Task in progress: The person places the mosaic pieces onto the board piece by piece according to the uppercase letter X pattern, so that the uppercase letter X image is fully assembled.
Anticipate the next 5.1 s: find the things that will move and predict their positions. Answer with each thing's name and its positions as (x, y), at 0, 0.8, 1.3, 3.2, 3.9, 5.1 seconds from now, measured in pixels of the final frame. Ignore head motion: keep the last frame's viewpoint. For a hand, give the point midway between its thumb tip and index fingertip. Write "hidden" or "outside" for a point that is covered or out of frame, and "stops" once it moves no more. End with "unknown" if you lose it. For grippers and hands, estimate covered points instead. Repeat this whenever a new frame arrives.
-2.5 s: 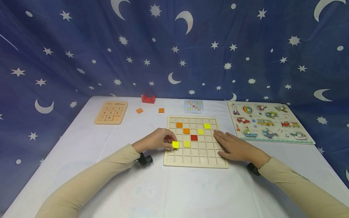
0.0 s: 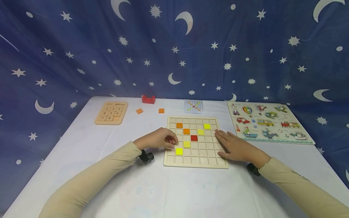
orange square mosaic tile: (139, 111) hidden hidden (144, 115) (144, 117) (155, 117)
left hand: (175, 146) (152, 114) (144, 109) (145, 116) (145, 117) (154, 118)

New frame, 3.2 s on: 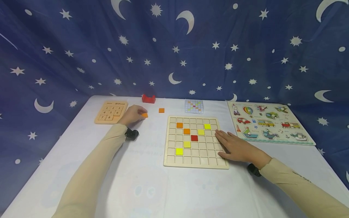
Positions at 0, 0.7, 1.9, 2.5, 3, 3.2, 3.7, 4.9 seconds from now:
orange square mosaic tile: (145, 115) (145, 117) (155, 117) (169, 120) (182, 126) (188, 128) (198, 136) (202, 144)
left hand: (145, 115) (145, 117) (154, 118) (168, 121) (182, 127) (187, 130) (197, 137) (201, 145)

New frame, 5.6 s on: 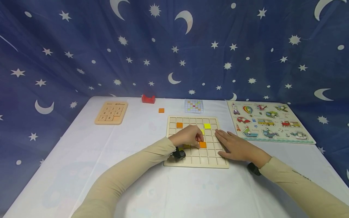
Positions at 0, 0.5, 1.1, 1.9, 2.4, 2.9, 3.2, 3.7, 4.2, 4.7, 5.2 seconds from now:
orange square mosaic tile: (161, 110) (161, 110) (161, 110) (161, 110) (161, 110) (161, 110) (161, 110) (161, 111) (161, 111) (163, 111) (175, 116)
left hand: (200, 145) (199, 145) (194, 142) (176, 120) (164, 112) (161, 111) (160, 111) (160, 111) (160, 111) (163, 112) (174, 117)

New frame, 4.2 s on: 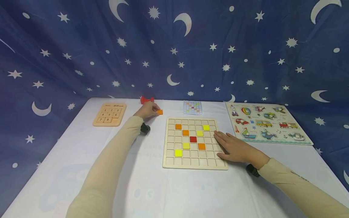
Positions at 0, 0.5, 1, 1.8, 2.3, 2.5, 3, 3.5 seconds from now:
orange square mosaic tile: (160, 112) (162, 112) (174, 117) (194, 134) (201, 143) (204, 146) (208, 151) hidden
left hand: (159, 113) (162, 114) (173, 119) (193, 135) (199, 145) (202, 148) (207, 153) unknown

